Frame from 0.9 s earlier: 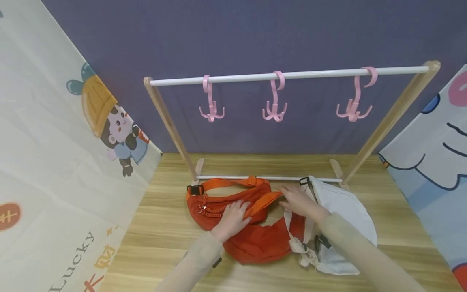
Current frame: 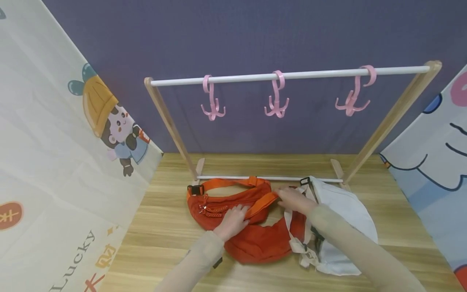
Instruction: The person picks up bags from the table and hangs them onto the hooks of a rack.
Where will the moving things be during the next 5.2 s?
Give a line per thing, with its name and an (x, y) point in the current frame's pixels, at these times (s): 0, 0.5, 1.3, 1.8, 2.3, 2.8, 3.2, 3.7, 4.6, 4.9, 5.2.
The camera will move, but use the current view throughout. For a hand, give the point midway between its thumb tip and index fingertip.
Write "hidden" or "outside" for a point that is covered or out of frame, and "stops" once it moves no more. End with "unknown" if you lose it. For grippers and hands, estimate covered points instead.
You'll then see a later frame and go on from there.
small red-orange waist bag: (261, 243) (261, 243) (262, 244) (261, 245) (261, 246) (258, 239) (257, 233) (254, 228) (241, 213) (236, 202) (234, 199)
left hand: (252, 216) (250, 218) (246, 214) (244, 203) (244, 196) (246, 187) (246, 181) (243, 173) (228, 152) (221, 141) (216, 133)
right hand: (278, 199) (278, 200) (274, 196) (269, 185) (270, 178) (273, 167) (274, 161) (276, 160) (261, 144) (252, 133) (245, 125)

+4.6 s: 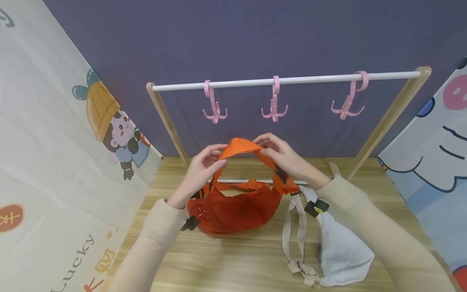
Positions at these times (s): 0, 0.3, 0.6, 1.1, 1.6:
small red-orange waist bag: (239, 211) (235, 201) (233, 197) (225, 183) (222, 178)
left hand: (227, 154) (220, 143) (216, 135) (210, 122) (206, 113)
right hand: (259, 146) (250, 135) (243, 128) (236, 115) (232, 104)

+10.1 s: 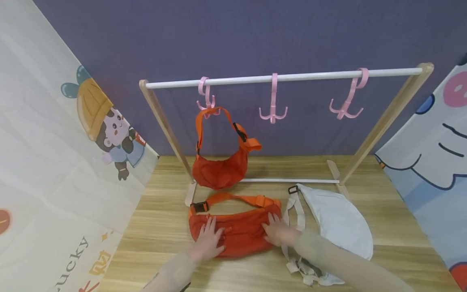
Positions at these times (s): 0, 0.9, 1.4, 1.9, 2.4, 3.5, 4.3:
left hand: (226, 240) (228, 219) (222, 208) (220, 203) (217, 203) (216, 204) (217, 198)
right hand: (267, 234) (256, 220) (253, 205) (255, 205) (258, 205) (258, 202) (256, 199)

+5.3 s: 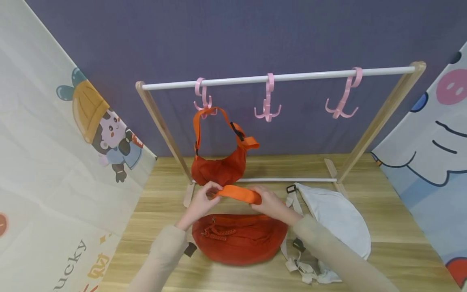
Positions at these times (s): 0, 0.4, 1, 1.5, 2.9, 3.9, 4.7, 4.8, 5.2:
larger red-orange waist bag with zipper pulls: (239, 238) (239, 239) (246, 224) (252, 214) (271, 187) (268, 173) stops
left hand: (223, 194) (222, 194) (223, 186) (230, 174) (251, 123) (252, 99) (254, 99) (255, 100) (255, 104)
right hand: (251, 198) (253, 195) (256, 187) (265, 173) (292, 123) (289, 104) (286, 106) stops

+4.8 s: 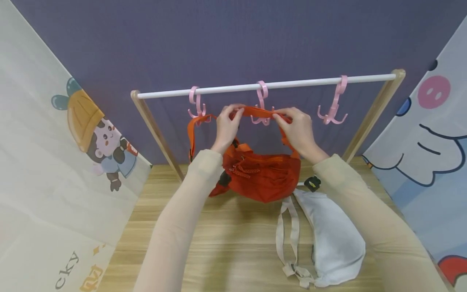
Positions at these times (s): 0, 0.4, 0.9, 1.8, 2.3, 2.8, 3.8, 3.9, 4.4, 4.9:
left hand: (246, 106) (246, 110) (247, 113) (251, 120) (249, 124) (244, 135) (254, 173) (255, 177) (265, 198) (274, 216)
right hand: (276, 113) (278, 115) (278, 115) (276, 119) (278, 120) (284, 128) (299, 163) (300, 167) (299, 184) (297, 199)

